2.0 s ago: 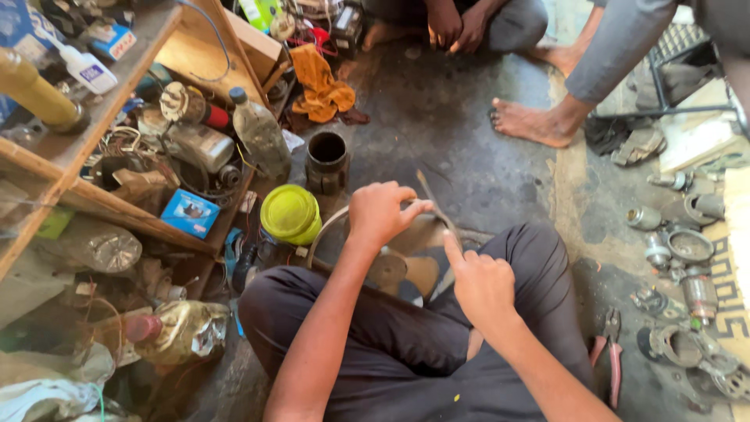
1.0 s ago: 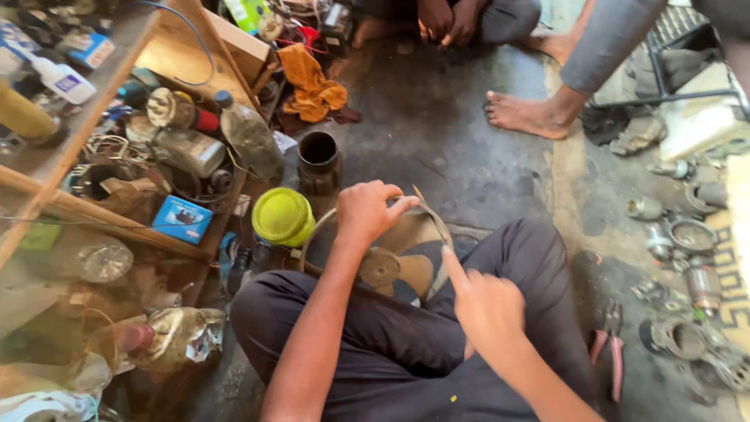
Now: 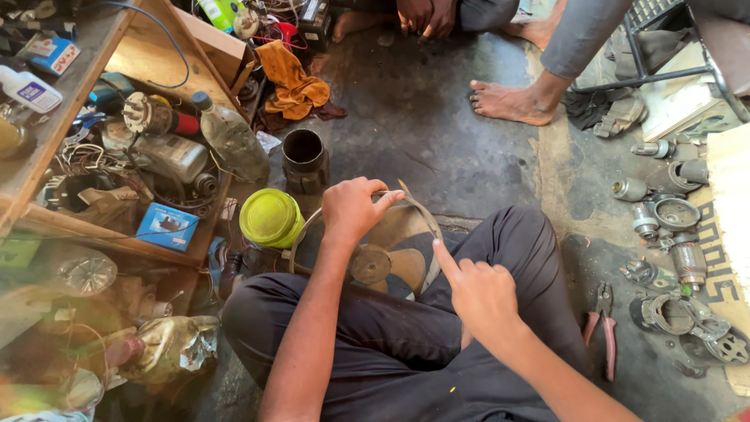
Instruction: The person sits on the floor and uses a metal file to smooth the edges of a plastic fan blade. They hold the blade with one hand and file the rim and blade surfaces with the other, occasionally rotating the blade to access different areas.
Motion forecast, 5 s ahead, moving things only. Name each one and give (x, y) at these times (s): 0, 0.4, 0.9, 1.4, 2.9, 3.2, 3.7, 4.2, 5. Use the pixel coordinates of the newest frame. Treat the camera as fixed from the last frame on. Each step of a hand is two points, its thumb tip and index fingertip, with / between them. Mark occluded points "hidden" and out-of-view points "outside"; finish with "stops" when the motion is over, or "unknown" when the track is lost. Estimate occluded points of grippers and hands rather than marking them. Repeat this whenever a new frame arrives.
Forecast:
thin metal file: (423, 216) (441, 237) (437, 223) (431, 208) (442, 238) (422, 211) (426, 211) stops
left hand: (403, 194)/(383, 190) (409, 193)/(391, 189) (414, 192)/(395, 187) (414, 191)/(395, 186) (406, 190)/(387, 187) (408, 192)/(391, 188) (409, 193)/(389, 188) (415, 190)/(386, 190) (419, 201)/(386, 196)
right hand: (461, 278)/(439, 240) (480, 298)/(458, 255) (475, 286)/(453, 246) (462, 263)/(444, 231) (485, 297)/(460, 259) (456, 270)/(435, 235) (466, 268)/(442, 234) (465, 264)/(441, 232) (464, 271)/(443, 236)

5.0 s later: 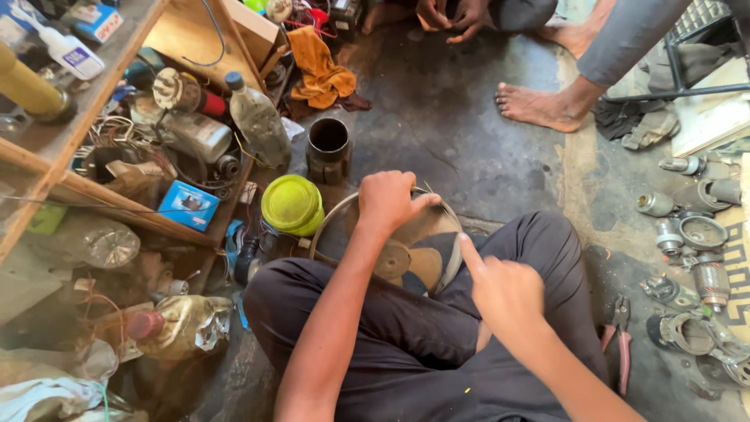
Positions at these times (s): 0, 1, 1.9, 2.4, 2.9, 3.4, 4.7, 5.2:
thin metal file: (448, 215) (434, 196) (453, 208) (467, 242) (465, 245) (449, 195) (479, 227) (437, 180)
left hand: (439, 200)/(405, 193) (438, 199)/(404, 190) (451, 201)/(418, 189) (441, 200)/(408, 194) (439, 196)/(405, 190) (442, 189)/(408, 184) (435, 179)/(409, 178) (439, 179)/(411, 178)
right hand: (481, 274)/(462, 237) (464, 249)/(449, 217) (480, 267)/(463, 230) (493, 318)/(479, 262) (502, 321)/(483, 267) (493, 256)/(470, 220) (528, 281)/(497, 243) (481, 229)/(458, 201)

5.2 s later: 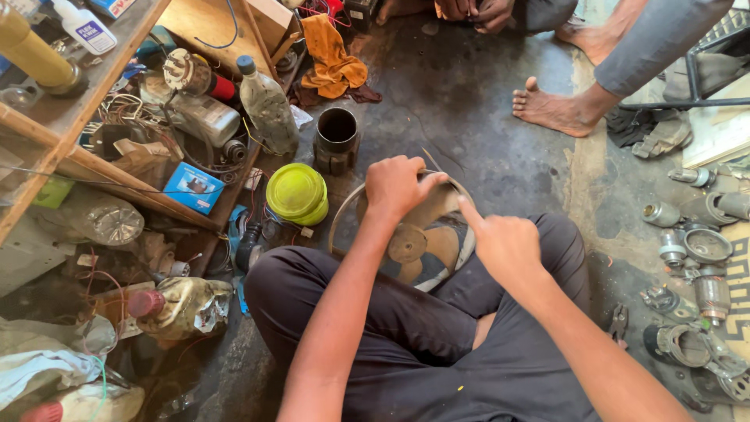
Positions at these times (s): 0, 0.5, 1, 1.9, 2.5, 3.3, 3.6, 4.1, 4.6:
thin metal file: (445, 177) (450, 172) (458, 192) (441, 179) (454, 184) (472, 220) (460, 194) (477, 218) (457, 191)
right hand: (486, 229)/(464, 200) (481, 225)/(462, 194) (490, 258)/(473, 223) (470, 232)/(456, 203) (492, 241)/(475, 207) (506, 260)/(490, 236) (494, 242)/(479, 220) (512, 254)/(495, 232) (488, 239)/(474, 217)

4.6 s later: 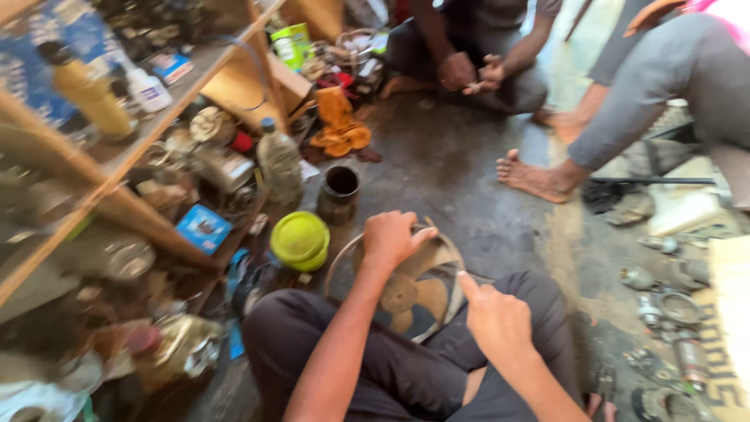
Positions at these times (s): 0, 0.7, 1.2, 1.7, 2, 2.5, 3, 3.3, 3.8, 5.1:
thin metal file: (448, 250) (458, 257) (464, 274) (451, 260) (448, 243) (455, 255) (455, 256) (458, 262) (449, 248) (454, 239)
left hand: (437, 233)/(411, 228) (440, 228)/(412, 226) (416, 231)/(409, 224) (429, 243)/(409, 228) (434, 245)/(415, 229) (432, 246)/(414, 231) (431, 249)/(414, 233) (427, 247)/(411, 230) (430, 248)/(414, 231) (441, 258)/(427, 237)
right hand: (476, 297)/(463, 274) (491, 299)/(474, 276) (497, 310)/(480, 288) (487, 304)/(471, 284) (478, 286)/(463, 268) (488, 302)/(472, 281) (488, 305)/(471, 282) (491, 310)/(473, 285) (484, 296)/(466, 273) (481, 291)/(469, 266)

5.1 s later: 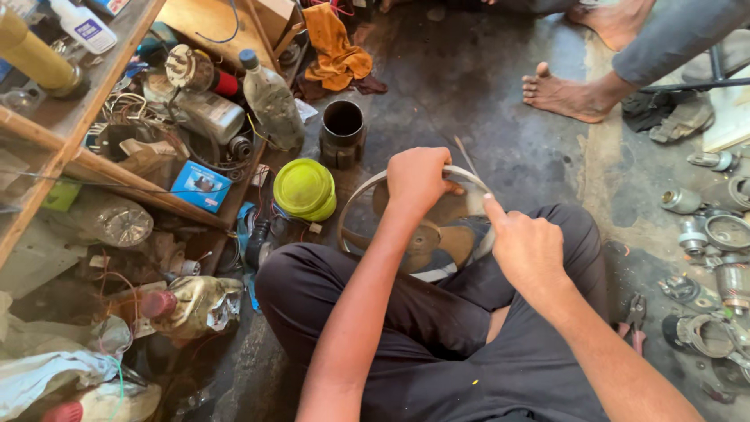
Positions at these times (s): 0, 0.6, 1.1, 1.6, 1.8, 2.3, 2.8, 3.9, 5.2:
thin metal file: (473, 170) (468, 190) (485, 220) (465, 200) (480, 216) (474, 212) (458, 181) (458, 187) (464, 185)
left hand: (459, 192)/(443, 170) (444, 189)/(422, 171) (435, 188)/(413, 168) (432, 188)/(409, 170) (439, 190)/(417, 167) (435, 188)/(414, 170) (437, 188)/(415, 166) (435, 192)/(412, 171) (441, 191)/(420, 169)
right hand: (504, 225)/(490, 199) (503, 254)/(486, 224) (527, 276)/(504, 243) (506, 262)/(484, 231) (517, 276)/(495, 241) (513, 272)/(489, 238) (493, 237)/(476, 208) (497, 248)/(478, 218) (494, 249)/(481, 216)

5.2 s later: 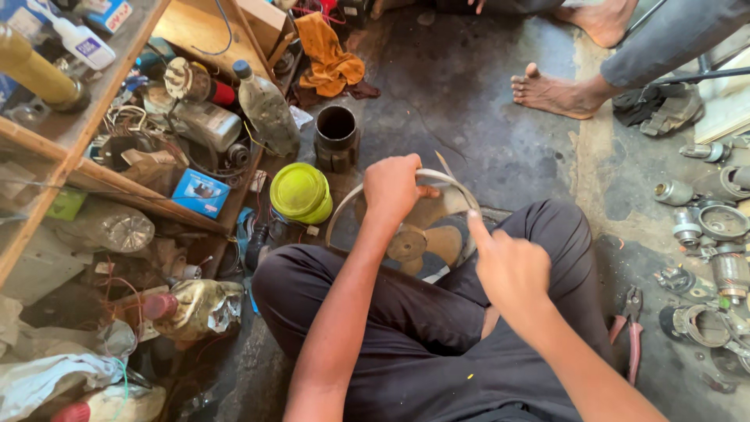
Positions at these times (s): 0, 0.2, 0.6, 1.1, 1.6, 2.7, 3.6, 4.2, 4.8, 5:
thin metal file: (457, 185) (443, 169) (453, 179) (472, 215) (459, 195) (448, 182) (468, 212) (473, 216) (480, 232) (461, 186)
right hand: (489, 248)/(475, 215) (471, 223)/(458, 195) (479, 237)/(467, 206) (504, 279)/(486, 242) (496, 263)/(478, 226) (479, 237)/(464, 207) (503, 287)/(484, 245) (510, 286)/(491, 247) (518, 290)/(497, 254) (492, 249)/(476, 219)

